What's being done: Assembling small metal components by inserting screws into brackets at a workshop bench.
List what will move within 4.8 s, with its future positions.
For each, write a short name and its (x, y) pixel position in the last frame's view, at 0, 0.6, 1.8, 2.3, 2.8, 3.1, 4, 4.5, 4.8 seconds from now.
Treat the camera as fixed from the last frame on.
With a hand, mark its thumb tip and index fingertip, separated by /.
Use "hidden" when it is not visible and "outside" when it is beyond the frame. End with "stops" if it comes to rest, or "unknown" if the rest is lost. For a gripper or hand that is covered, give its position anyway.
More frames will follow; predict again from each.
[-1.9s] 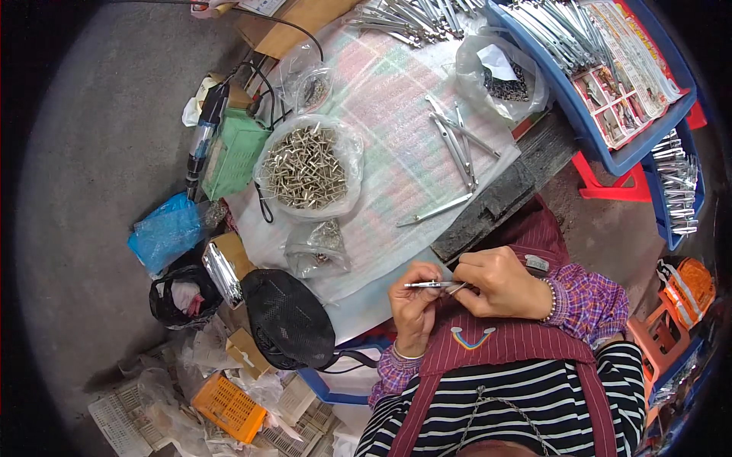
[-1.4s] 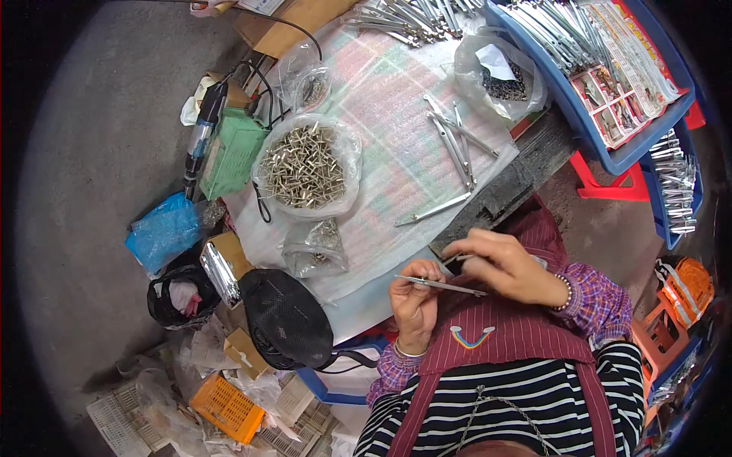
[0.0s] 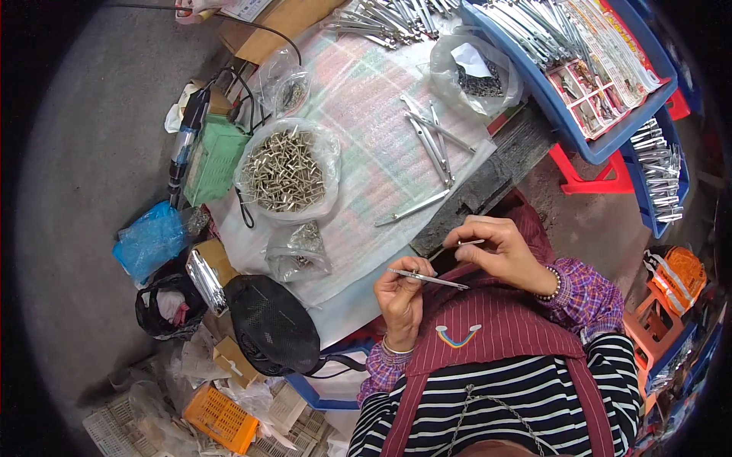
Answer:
silver metal compass leg: (430, 279) (431, 278) (415, 285) (417, 285) (388, 279) (370, 282) (402, 252) (410, 253) (415, 256)
threaded rod with thumbwheel: (470, 242) (468, 253) (431, 282) (428, 284) (398, 277) (380, 278) (426, 252) (432, 248) (437, 254)
silver metal compass leg: (414, 208) (414, 208) (414, 208) (414, 208) (414, 208) (395, 214) (451, 242) (451, 248) (448, 247)
left hand: (418, 276)/(418, 270) (420, 276)/(419, 268) (427, 280)/(419, 276) (418, 280)/(415, 275) (385, 273)/(382, 266) (361, 275)/(358, 265) (426, 241)/(423, 237) (433, 246)/(429, 242) (437, 246)/(434, 244)
right hand: (459, 252)/(453, 245) (460, 263)/(453, 256) (447, 296)/(443, 284) (454, 302)/(448, 288) (419, 253)/(410, 233) (410, 220)/(398, 209) (451, 230)/(433, 234) (452, 233)/(450, 240) (452, 236)/(447, 239)

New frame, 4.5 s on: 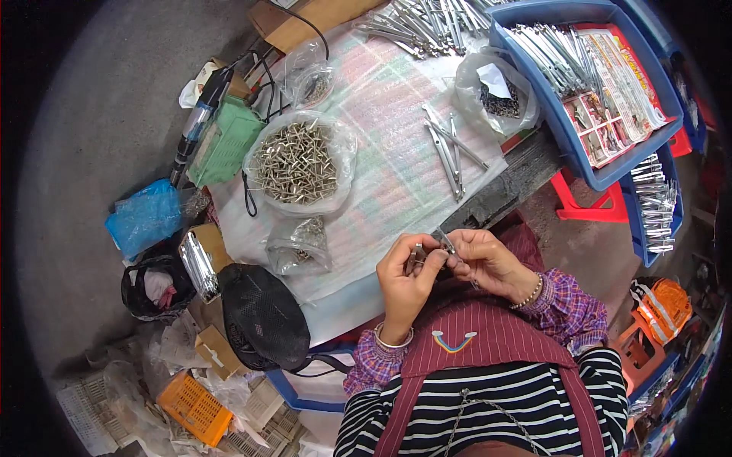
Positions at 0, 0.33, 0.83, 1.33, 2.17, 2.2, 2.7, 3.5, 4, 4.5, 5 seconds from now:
silver metal compass leg: (414, 258) (419, 261) (421, 260) (419, 261) (408, 261) (407, 261) (427, 263) (433, 265) (435, 256) stops
threaded rod with thumbwheel: (436, 255) (440, 261) (438, 254) (436, 254) (428, 253) (427, 253) (444, 251) (449, 255) (449, 245) (451, 253) (445, 250)
silver metal compass leg: (456, 256) (453, 255) (453, 255) (452, 256) (453, 259) (453, 259) (459, 256) (458, 251) (459, 237) (464, 243) (456, 243)
right hand: (458, 242)/(454, 248) (457, 244)/(451, 247) (454, 243)/(449, 247) (453, 244)/(447, 249) (454, 250)/(440, 253) (454, 249)/(441, 252) (463, 246)/(447, 243) (455, 257)/(457, 243) (460, 241)/(456, 231) (453, 258)/(449, 245) (451, 257)/(448, 242)

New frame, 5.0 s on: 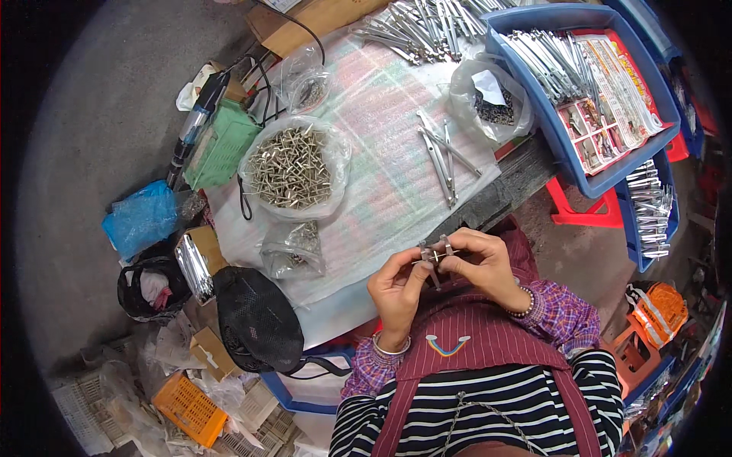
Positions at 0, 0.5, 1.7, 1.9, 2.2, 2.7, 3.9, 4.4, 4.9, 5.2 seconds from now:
threaded rod with thumbwheel: (437, 256) (437, 260) (440, 258) (440, 261) (440, 264) (431, 264) (424, 263) stops
silver metal compass leg: (448, 249) (450, 253) (438, 255) (440, 259) (443, 268) (434, 265) (431, 270) (430, 268) (425, 261) (426, 261)
left hand: (425, 260)/(420, 250) (431, 266)/(428, 259) (430, 265)/(423, 258) (434, 268)/(428, 263) (435, 272)/(431, 265) (422, 262)/(417, 249) (423, 260)/(422, 263) (422, 259)/(419, 256) (415, 257)/(412, 264) (416, 254)/(414, 262)
right hand: (444, 263)/(440, 248) (441, 266)/(439, 254) (441, 265)/(442, 258) (442, 269)/(442, 259) (441, 271)/(440, 263) (436, 277)/(430, 262) (435, 280)/(427, 273) stops

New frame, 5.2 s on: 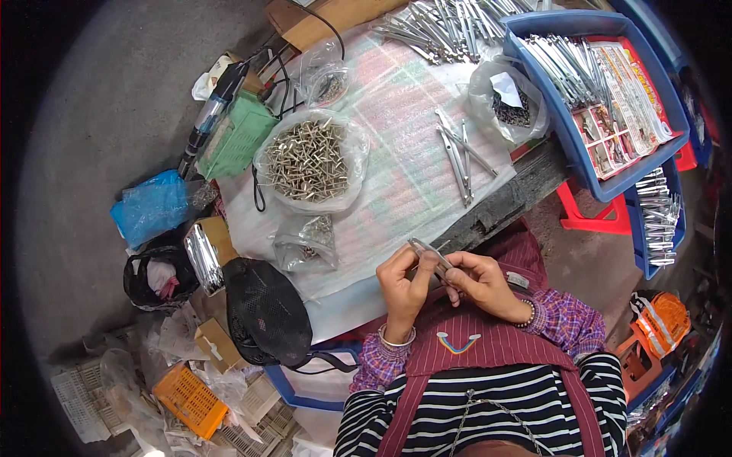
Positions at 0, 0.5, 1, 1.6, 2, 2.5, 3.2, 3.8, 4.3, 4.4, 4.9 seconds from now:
silver metal compass leg: (430, 263) (435, 259) (435, 257) (435, 257) (439, 255) (448, 269) (440, 261) (435, 258) (429, 258) (430, 256) (532, 9)
threaded rod with thumbwheel: (435, 258) (440, 254) (439, 256) (439, 255) (448, 254) (449, 262) (445, 255) (442, 255) hidden hidden hidden
silver metal compass leg: (439, 258) (444, 258) (444, 256) (443, 256) (445, 254) (454, 270) (448, 260) (443, 257) (437, 255) (437, 253) (537, 9)
left hand: (430, 250)/(427, 259) (439, 256)/(435, 255) (441, 258)/(434, 246) (436, 261)/(426, 244) (439, 265)/(435, 246) (449, 270)/(445, 252) (442, 265)/(432, 242) (440, 256)/(437, 253) (437, 258)/(427, 258) (433, 256)/(427, 255) (389, 258)/(384, 250)
right hand: (449, 272)/(437, 268) (449, 280)/(438, 267) (450, 278)/(438, 272) (447, 283)/(435, 270) (460, 257)/(456, 234) (458, 248)/(459, 241) (450, 277)/(443, 268) (451, 276)/(444, 266) (447, 274)/(438, 269) (447, 272)/(435, 266) (541, 34)/(527, 16)

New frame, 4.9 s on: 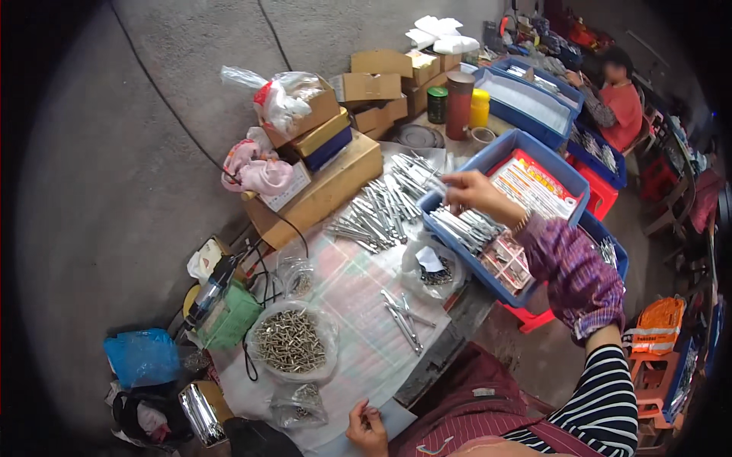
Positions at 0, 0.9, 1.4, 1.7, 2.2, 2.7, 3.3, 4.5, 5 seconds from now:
silver metal compass leg: hidden hidden hidden hidden hidden (194, 410) (181, 401) (348, 430) (435, 409)
left hand: (370, 407)/(364, 403) (379, 403)/(376, 399) (293, 415)/(285, 407) (196, 409)/(185, 411) (205, 404)/(191, 403) (197, 410)/(191, 410) (186, 410)/(184, 408) (355, 431)/(351, 422) (306, 413)/(300, 406)
right hand: (446, 199)/(434, 186) (402, 226)/(394, 218) (451, 398)/(434, 397) (457, 403)/(441, 402) (451, 404)/(437, 398) (451, 401)/(438, 395) (452, 398)/(438, 394) (419, 411)/(407, 407) (427, 372)/(418, 379)

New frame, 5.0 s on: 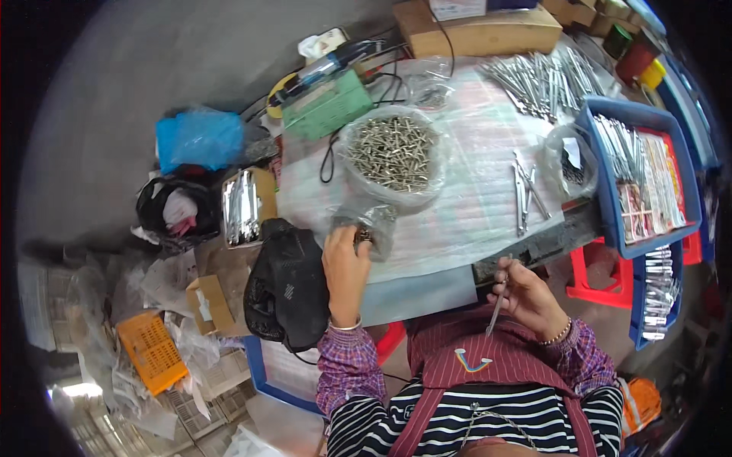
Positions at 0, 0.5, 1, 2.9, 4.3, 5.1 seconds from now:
silver metal compass leg: (498, 305) (449, 285) (451, 244) (483, 249) hidden hidden
pinch of tiny metal fasteners: (363, 236) (363, 232) hidden (427, 245) stops
left hand: (366, 241)/(363, 231) (365, 234)/(363, 225) (389, 203)/(392, 195) (420, 251)/(427, 237) (411, 257)/(409, 249) (417, 251)/(418, 242)
right hand: (515, 261)/(501, 264) (449, 293)/(444, 283) (458, 258)/(451, 248) (468, 272)/(457, 257) (460, 251)/(454, 242) (457, 252)/(445, 240)

